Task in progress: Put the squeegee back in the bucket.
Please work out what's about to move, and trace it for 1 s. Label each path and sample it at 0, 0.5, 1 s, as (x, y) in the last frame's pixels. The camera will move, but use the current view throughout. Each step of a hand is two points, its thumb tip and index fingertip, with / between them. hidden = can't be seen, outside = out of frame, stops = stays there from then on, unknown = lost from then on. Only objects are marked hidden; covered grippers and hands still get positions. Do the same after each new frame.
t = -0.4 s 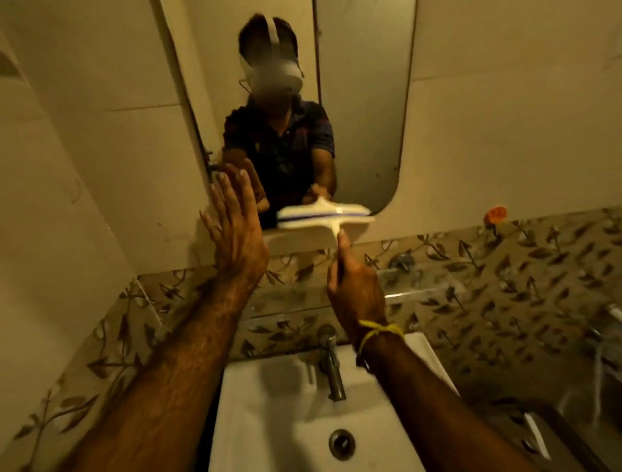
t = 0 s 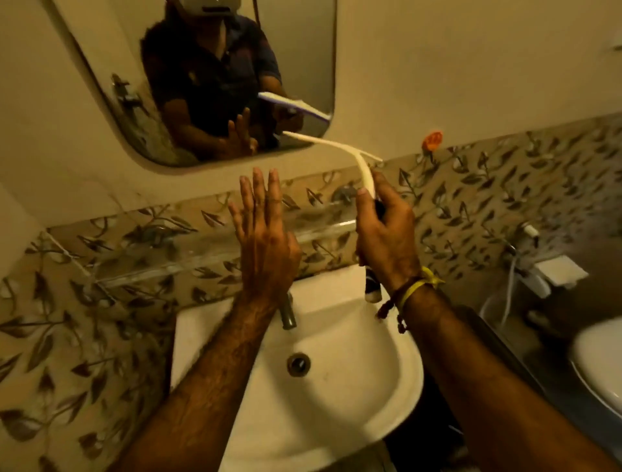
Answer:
white squeegee: (363, 167) (497, 283) (513, 335)
left hand: (283, 233)/(269, 173) (404, 315)/(393, 292) (411, 338)/(384, 312)
right hand: (362, 188)/(360, 169) (493, 292)/(488, 297) (512, 340)/(508, 344)

